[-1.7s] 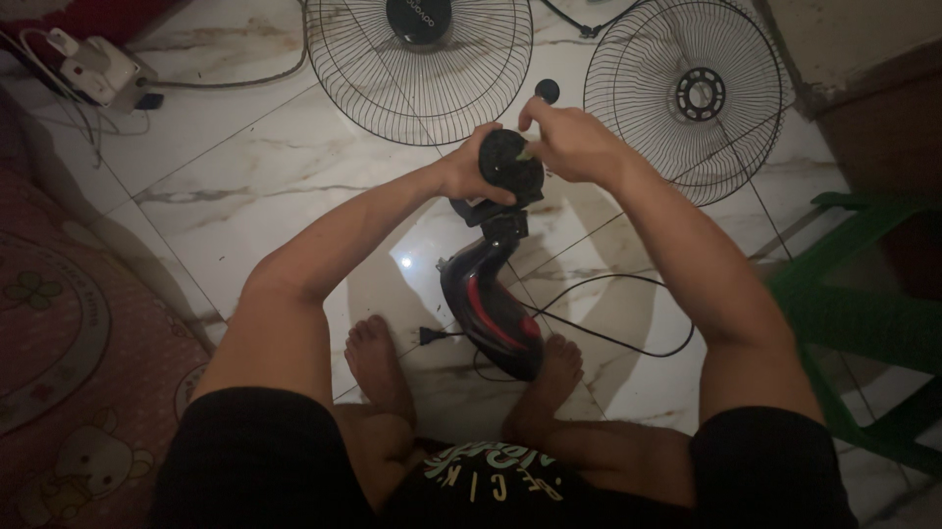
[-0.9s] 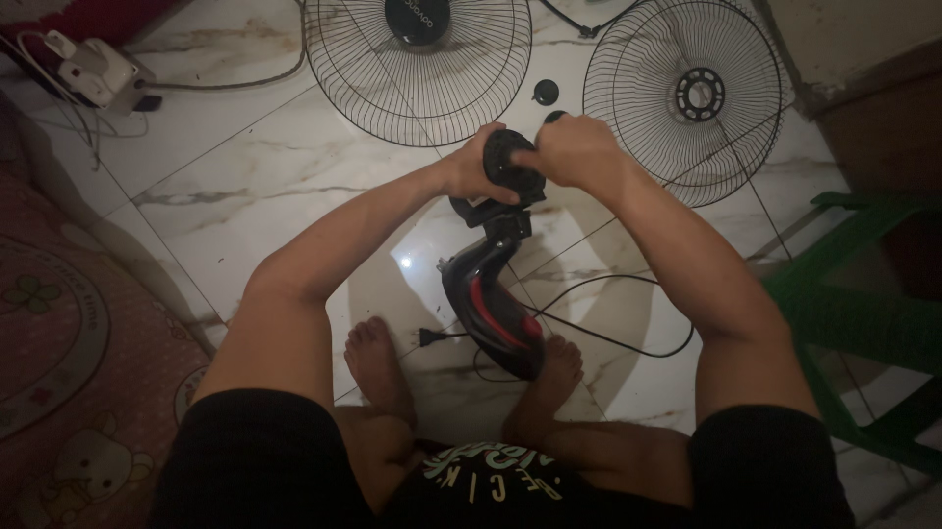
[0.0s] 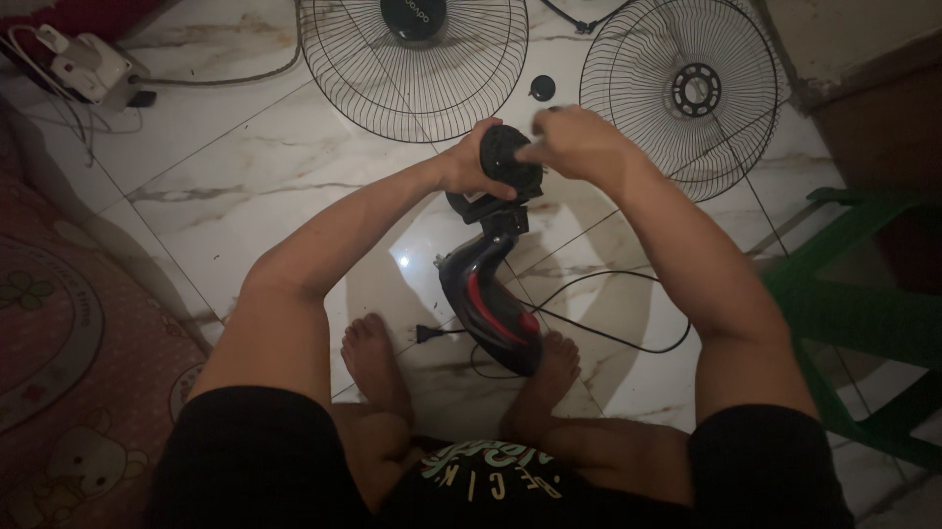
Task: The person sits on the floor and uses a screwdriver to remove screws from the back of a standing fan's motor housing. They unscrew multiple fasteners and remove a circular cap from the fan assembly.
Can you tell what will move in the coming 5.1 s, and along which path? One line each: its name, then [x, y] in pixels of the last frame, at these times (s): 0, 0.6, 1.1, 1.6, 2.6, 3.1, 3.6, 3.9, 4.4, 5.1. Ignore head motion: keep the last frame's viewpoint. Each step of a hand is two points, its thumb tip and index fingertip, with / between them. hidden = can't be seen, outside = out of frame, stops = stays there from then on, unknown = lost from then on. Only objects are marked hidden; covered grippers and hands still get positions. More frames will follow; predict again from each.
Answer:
green-handled screwdriver: [523, 151] [525, 152] [524, 153] [518, 157] [506, 165] [504, 163] [509, 163] [509, 167] [504, 173] [534, 162]
right hand: [527, 154]/[532, 135] [532, 156]/[554, 144] [537, 153]/[541, 145] [528, 148]/[536, 146] [517, 172]/[501, 163] [512, 170]/[503, 160] [517, 173]/[506, 163] [518, 178]/[509, 168] [517, 179]/[502, 165] [543, 160]/[544, 152]

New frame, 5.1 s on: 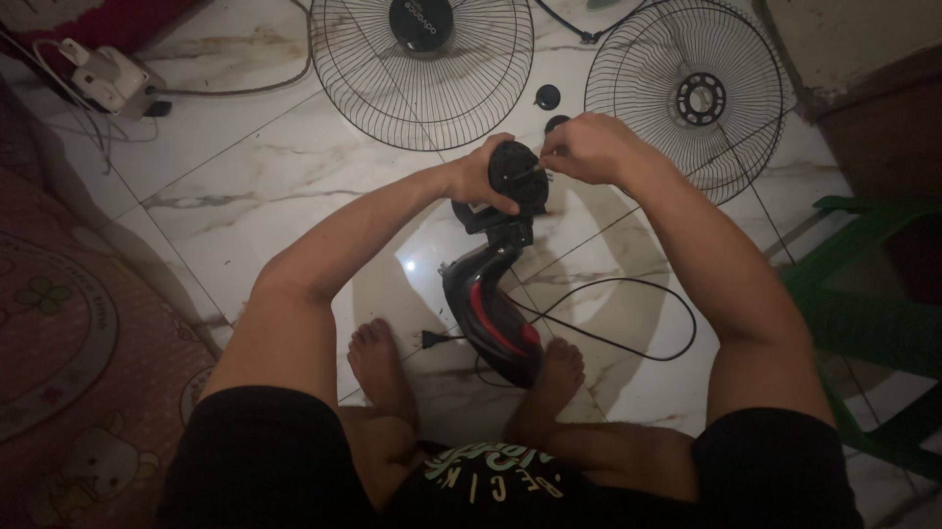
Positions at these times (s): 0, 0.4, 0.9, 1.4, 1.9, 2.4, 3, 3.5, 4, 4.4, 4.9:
green-handled screwdriver: [536, 168] [534, 162] [530, 166] [529, 165] [529, 163] [529, 161] [514, 166] [512, 172] [508, 185] [504, 189] [501, 189]
right hand: [545, 165]/[546, 158] [544, 158]/[547, 153] [536, 163]/[553, 159] [518, 160]/[532, 148] [529, 158]/[531, 143] [534, 164]/[542, 149] [523, 176]/[511, 166] [520, 184]/[506, 172] [525, 185]/[513, 176] [522, 185]/[514, 173] [519, 179]/[514, 173]

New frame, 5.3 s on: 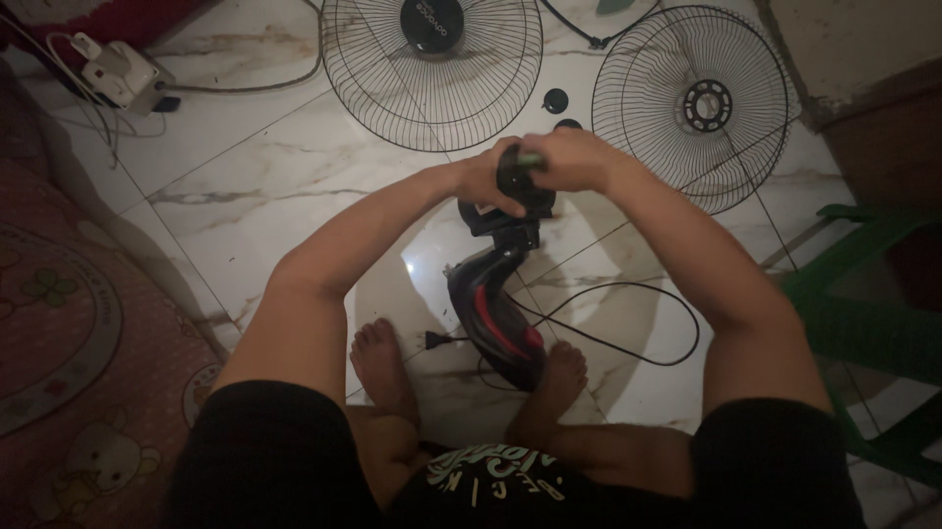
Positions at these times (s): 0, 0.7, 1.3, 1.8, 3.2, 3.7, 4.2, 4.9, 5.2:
green-handled screwdriver: [528, 160] [545, 167] [543, 169] [543, 168] [546, 166] [567, 137] [586, 155] [558, 222] [554, 213]
left hand: [516, 218]/[534, 146] [515, 212]/[519, 140] [515, 213]/[519, 140] [515, 213]/[518, 141] [514, 214]/[519, 140] [517, 213]/[521, 141] [504, 222]/[528, 147] [516, 213]/[514, 150] [533, 179]/[509, 145]
right hand: [540, 177]/[528, 159] [560, 168]/[558, 159] [558, 169]/[560, 158] [557, 169]/[558, 159] [559, 172]/[558, 158] [569, 156]/[573, 138] [567, 153]/[574, 173] [532, 221]/[529, 226] [531, 213]/[519, 217]

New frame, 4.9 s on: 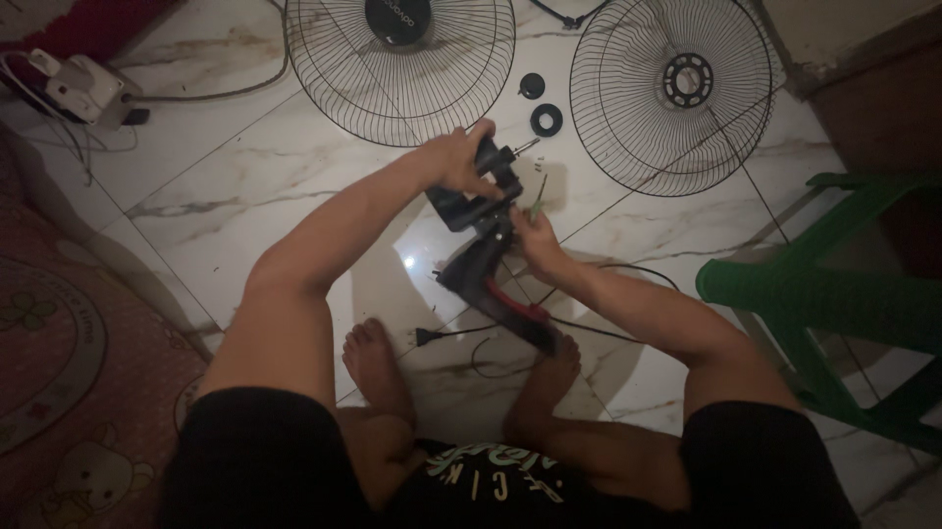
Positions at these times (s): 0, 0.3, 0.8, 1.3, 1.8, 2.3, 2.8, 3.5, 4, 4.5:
black and red fan body with motor: [489, 247] [503, 243] [486, 245] [463, 246] [459, 247] [456, 247] [462, 249] [461, 239] [467, 235] [506, 216]
green-handled screwdriver: [536, 206] [534, 197] [523, 196] [502, 197] [558, 168] [553, 189] [557, 197] stops
left hand: [495, 200]/[489, 135] [509, 164]/[484, 131] [487, 192]/[467, 128] [439, 210]/[438, 128] [434, 209]/[436, 134] [433, 210]/[439, 136] [443, 213]/[460, 139] [437, 205]/[473, 117] [436, 202]/[463, 115] [443, 198]/[437, 100]
right hand: [514, 206]/[512, 212] [513, 198]/[502, 204] [507, 205]/[500, 209] [478, 216]/[485, 206] [557, 181]/[563, 177] [549, 198]/[570, 172] [486, 176]/[465, 181] [469, 203]/[488, 149] [452, 240]/[465, 194] [491, 228]/[496, 189]

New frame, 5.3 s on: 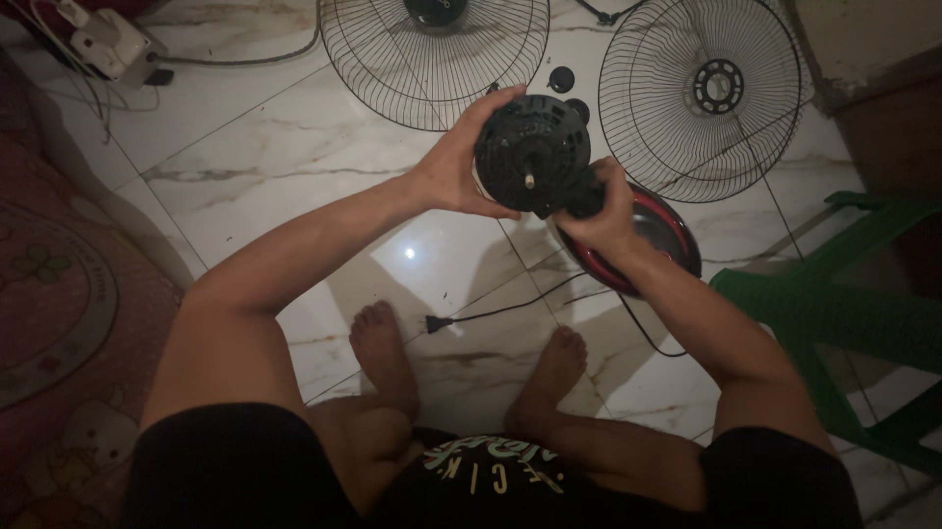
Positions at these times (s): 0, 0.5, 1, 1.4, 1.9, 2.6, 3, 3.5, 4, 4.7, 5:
left hand: [511, 219]/[513, 93] [522, 219]/[511, 88] [522, 216]/[522, 88] [514, 205]/[515, 76] [528, 187]/[546, 134] [512, 209]/[540, 133] [500, 196]/[531, 116] [499, 201]/[528, 114] [500, 209]/[515, 106] [511, 175]/[529, 143] [499, 180]/[520, 149]
right hand: [555, 206]/[595, 177] [558, 200]/[602, 174] [552, 199]/[602, 170] [560, 195]/[604, 171] [557, 200]/[596, 173] [561, 194]/[596, 170] [555, 193]/[584, 172] [552, 196]/[581, 176] [549, 199]/[583, 177] [547, 199]/[573, 179] [544, 201]/[567, 182]

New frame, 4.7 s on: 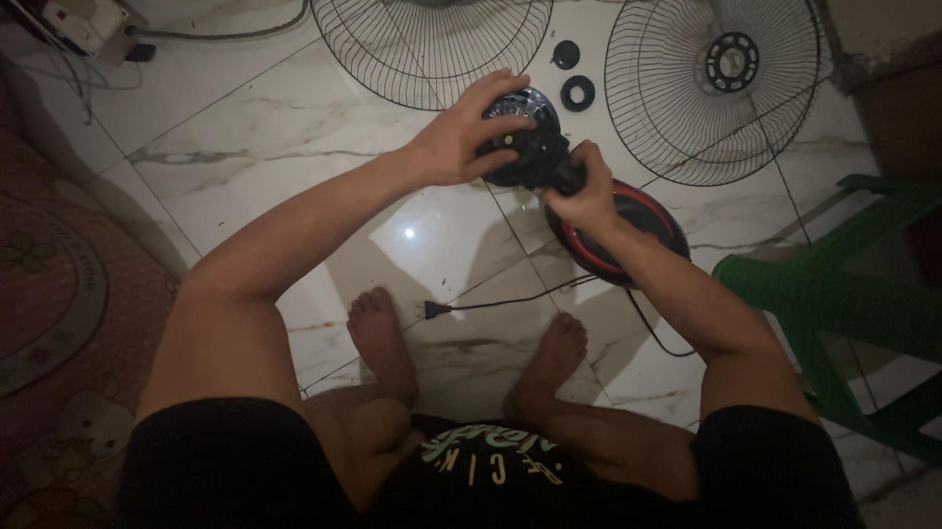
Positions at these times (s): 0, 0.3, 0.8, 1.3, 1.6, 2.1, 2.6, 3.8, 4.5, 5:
black and red fan body with motor: [570, 179] [565, 179] [565, 183] [567, 187] [567, 187] [567, 185] [569, 177] [470, 160] [458, 151] [453, 153]
left hand: [510, 161]/[529, 128] [498, 166]/[519, 133] [500, 167]/[515, 124] [499, 207]/[528, 116] [504, 199]/[525, 116] [503, 200]/[526, 131] [508, 189]/[440, 112] [490, 180]/[478, 135] [478, 180]/[466, 107] [470, 169]/[460, 106]
right hand: [547, 186]/[574, 165] [544, 187]/[568, 168] [546, 188]/[569, 169] [541, 193]/[570, 171] [544, 194]/[571, 171] [545, 189]/[567, 168] [550, 181]/[571, 162] [568, 114]/[580, 95] [538, 130]/[557, 84] [529, 131]/[548, 91]

